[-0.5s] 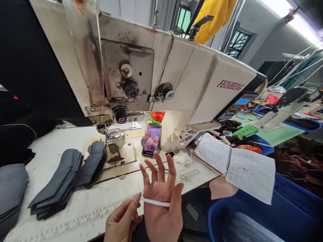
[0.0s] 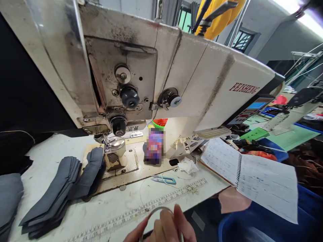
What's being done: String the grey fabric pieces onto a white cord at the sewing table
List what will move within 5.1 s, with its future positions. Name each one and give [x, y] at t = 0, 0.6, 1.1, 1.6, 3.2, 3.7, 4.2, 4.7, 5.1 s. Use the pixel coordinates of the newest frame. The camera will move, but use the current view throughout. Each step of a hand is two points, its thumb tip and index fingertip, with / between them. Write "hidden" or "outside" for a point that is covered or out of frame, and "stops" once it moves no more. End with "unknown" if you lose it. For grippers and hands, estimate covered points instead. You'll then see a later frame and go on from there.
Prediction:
metal wire ring: [145, 211] [133, 199] stops
stack of dark grey fabric pieces: [90, 175] [90, 175] [93, 176] [72, 196] outside outside outside [70, 194] [70, 196]
stack of dark grey fabric pieces: [53, 197] [53, 197] [53, 197] [53, 197] outside outside outside [62, 202] [63, 202]

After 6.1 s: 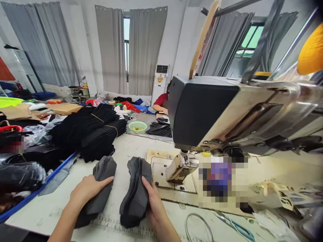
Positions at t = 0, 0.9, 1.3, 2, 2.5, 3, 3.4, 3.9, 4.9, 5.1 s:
stack of dark grey fabric pieces: [136, 192] [118, 241] [98, 218] [110, 190] [116, 176] stops
stack of dark grey fabric pieces: [133, 193] outside [96, 221] [107, 193] [113, 179] stops
stack of grey fabric pieces: [98, 193] [107, 186] [115, 180] [57, 217] [36, 234] outside outside [53, 218] [89, 196] [95, 192]
thin stack of grey fabric pieces: [97, 190] [105, 186] [113, 178] [62, 212] [42, 228] outside outside [59, 212] [87, 192] [92, 189]
single light grey fabric piece: [57, 180] [57, 180] [57, 180] [57, 180] [57, 180] [57, 180] [51, 190] [65, 230] [82, 186] [84, 181]
left hand: [111, 174]/[97, 180] [118, 182]/[118, 165] [113, 185]/[119, 171] [37, 232]/[53, 211] unknown
right hand: [144, 177]/[142, 175] outside/[120, 233] [109, 228]/[104, 202] unknown

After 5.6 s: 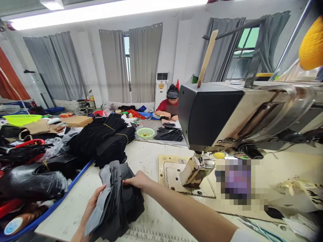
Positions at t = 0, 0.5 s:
stack of dark grey fabric pieces: [132, 200] [137, 209]
stack of dark grey fabric pieces: [131, 204] [138, 211]
stack of grey fabric pieces: [116, 203] [128, 204]
thin stack of grey fabric pieces: [112, 200] [126, 203]
left hand: [110, 191]/[108, 188] [129, 228]/[142, 213]
right hand: [126, 178]/[131, 178] [132, 190]/[131, 177]

